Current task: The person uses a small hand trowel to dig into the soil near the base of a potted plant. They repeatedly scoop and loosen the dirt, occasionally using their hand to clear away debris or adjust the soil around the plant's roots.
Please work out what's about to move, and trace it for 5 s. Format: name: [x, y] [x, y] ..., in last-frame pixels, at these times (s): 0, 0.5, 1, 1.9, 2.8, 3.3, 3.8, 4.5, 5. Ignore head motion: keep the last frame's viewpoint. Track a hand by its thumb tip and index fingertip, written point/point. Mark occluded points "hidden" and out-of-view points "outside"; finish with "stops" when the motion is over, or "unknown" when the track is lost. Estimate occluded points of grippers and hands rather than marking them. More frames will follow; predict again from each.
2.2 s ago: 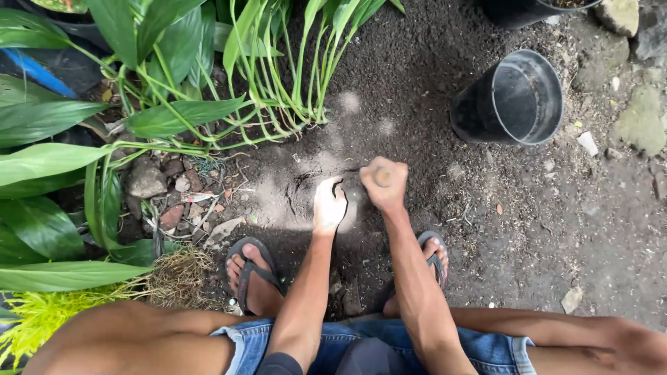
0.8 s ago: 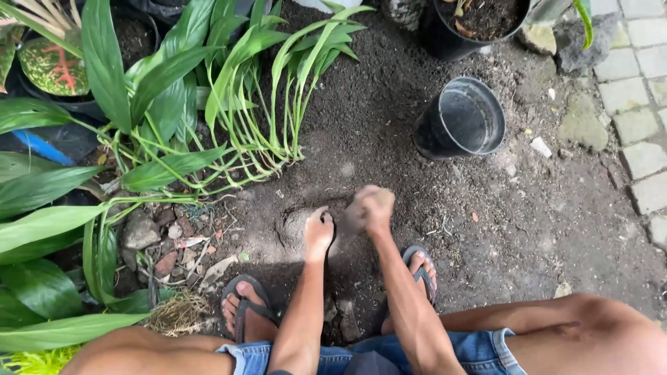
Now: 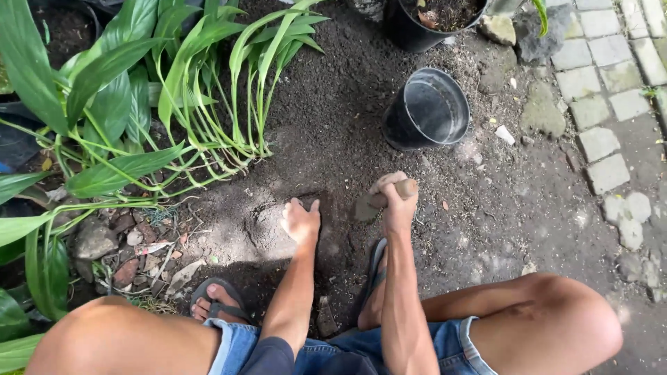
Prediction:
small metal hand trowel with wooden handle: [379, 199] [338, 198] [345, 199] [339, 217] [326, 250] [340, 243] [328, 246] [339, 229] [317, 251]
left hand: [317, 204]/[303, 208] [295, 214]/[293, 215] [306, 226]/[299, 215] [284, 211]/[287, 205] [292, 209]/[297, 201] [294, 206]/[300, 203] [294, 207]/[299, 204] [291, 206]/[295, 203] [280, 208]/[283, 213]
right hand: [380, 184]/[382, 191] [339, 190]/[332, 199] [384, 172]/[365, 187] [395, 202]/[357, 219] [329, 270]/[331, 255] [338, 258]/[343, 246] [328, 257]/[330, 248] [346, 244]/[347, 238] [324, 259]/[322, 253]

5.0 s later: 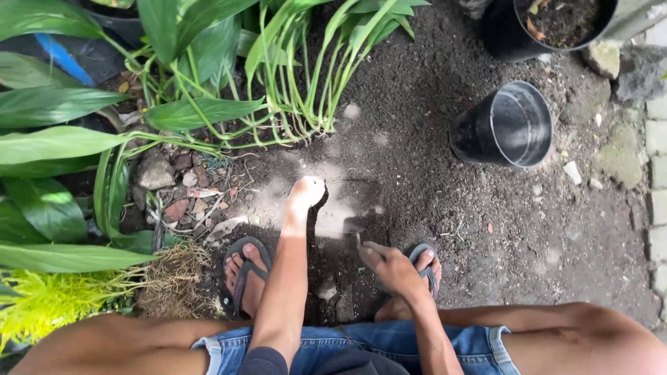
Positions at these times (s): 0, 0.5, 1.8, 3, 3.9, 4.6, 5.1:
small metal hand trowel with wooden handle: [357, 237] [340, 234] [352, 231] [351, 234] [350, 240] [360, 245] [369, 196]
left hand: [323, 185]/[323, 191] [304, 187]/[307, 191] [310, 229]/[305, 230] [312, 216]/[310, 212] [328, 205]/[339, 198] [321, 204]/[328, 189] [329, 206]/[329, 199]
right hand: [364, 248]/[360, 241] [349, 244]/[344, 240] [363, 245]/[359, 241] [365, 244]/[361, 235] [357, 252]/[357, 247] [363, 249]/[357, 252] [368, 205]/[369, 205]

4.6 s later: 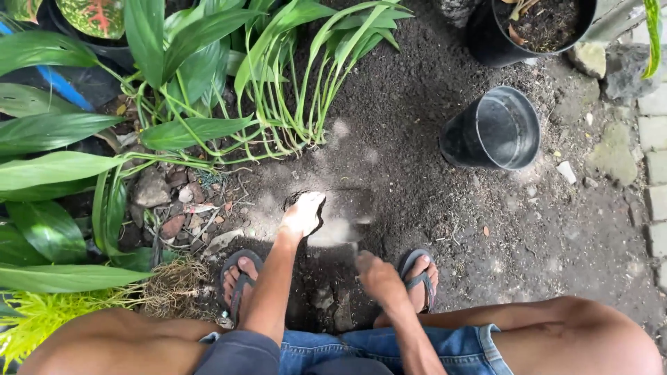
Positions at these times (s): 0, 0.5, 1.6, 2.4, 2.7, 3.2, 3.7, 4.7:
small metal hand trowel with wooden handle: [352, 252] [359, 203] [374, 197] [377, 191] [373, 193] [366, 196] [348, 208] [443, 116]
left hand: [315, 211]/[323, 197] [324, 214]/[323, 207] [322, 210]/[311, 191] [325, 208]/[320, 191] [325, 210]/[319, 191] [324, 218]/[321, 215] [314, 201]/[320, 193] [336, 214]/[332, 197]
right hand: [355, 257]/[350, 259] [357, 213]/[360, 212] [391, 198]/[382, 201] [391, 214]/[387, 201] [388, 215]/[382, 203] [377, 213]/[381, 208] [354, 222]/[359, 217] [440, 147]/[452, 136]

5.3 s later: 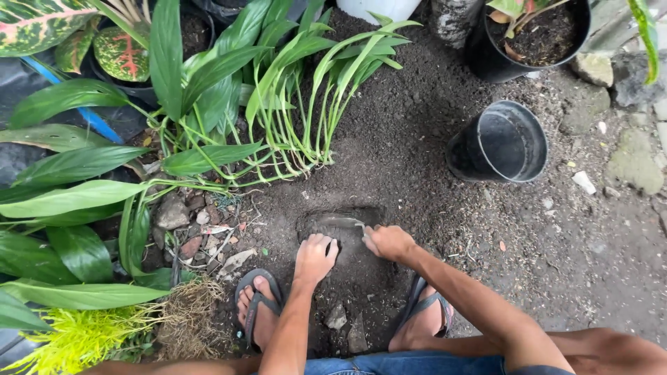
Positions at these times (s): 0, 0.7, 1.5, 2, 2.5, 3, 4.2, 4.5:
small metal hand trowel with wooden handle: [357, 224] [351, 230] [360, 231] [444, 136] [377, 207] stops
left hand: [334, 241]/[330, 244] [296, 236]/[296, 215] [297, 233]/[296, 213] [299, 232]/[297, 215] [340, 241]/[331, 243] [346, 238]/[341, 227] stops
right hand: [368, 242]/[371, 237] [357, 245]/[360, 242] [370, 236]/[385, 241] [434, 155]/[448, 157] [397, 222]/[406, 220] [396, 224]/[400, 228] [387, 201]/[391, 207] [386, 201]/[393, 203]

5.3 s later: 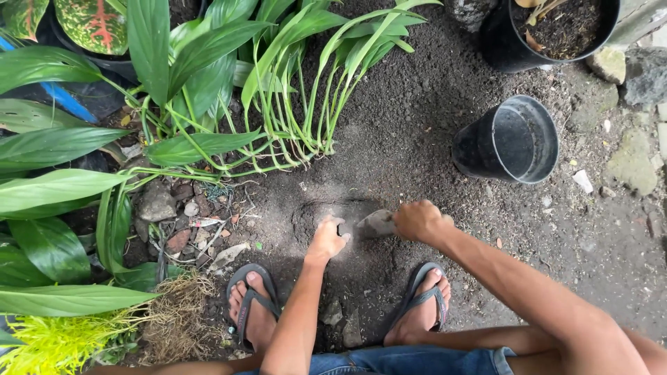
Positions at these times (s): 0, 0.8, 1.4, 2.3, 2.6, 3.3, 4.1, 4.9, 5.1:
small metal hand trowel with wooden handle: [386, 221] [364, 220] [360, 221] [365, 218] [398, 154] [360, 207] [349, 225] [403, 156] [434, 121]
left hand: [349, 237]/[344, 224] [310, 230]/[310, 224] [309, 224]/[304, 224] [299, 229]/[310, 212] [306, 228]/[314, 216] [322, 234]/[315, 238] [296, 234]/[293, 211] [314, 231]/[314, 212] [322, 237]/[315, 231]
right hand: [399, 226]/[415, 231] [373, 232]/[379, 225] [372, 232]/[378, 228] [371, 220]/[381, 219] [409, 173]/[417, 171] [371, 222]/[374, 213] [356, 236]/[361, 231] [418, 169]/[420, 171] [432, 157]/[441, 149]

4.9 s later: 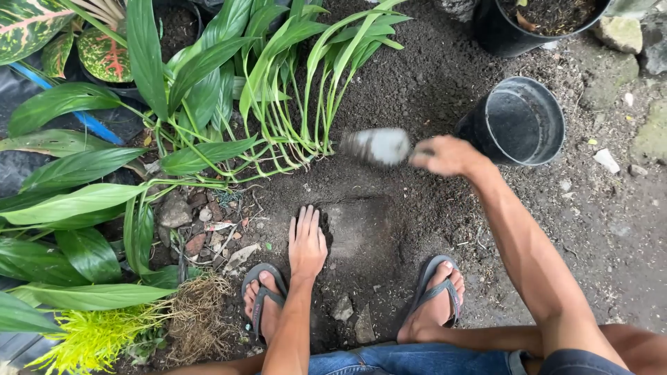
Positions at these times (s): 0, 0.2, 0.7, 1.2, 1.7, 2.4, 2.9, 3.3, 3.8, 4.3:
small metal hand trowel with wooden handle: [396, 149] [423, 112] [354, 207] [361, 224] [384, 183] [380, 198] [371, 195] [382, 222] [381, 224] [386, 215]
left hand: [318, 229]/[317, 211] [328, 236]/[323, 231] [320, 234]/[316, 247] [310, 228]/[312, 234] [314, 223]/[317, 219] [347, 230]/[345, 217] [354, 215]/[353, 212] [348, 221]/[351, 217] stops
right hand: [411, 160]/[416, 162] [426, 147]/[435, 139] [367, 222]/[371, 212] [367, 235]/[376, 230] [400, 182]/[413, 193] [404, 224]/[403, 213] [361, 209]/[364, 198] [370, 226]/[376, 214] [368, 222]/[373, 222] [372, 221]/[374, 220]

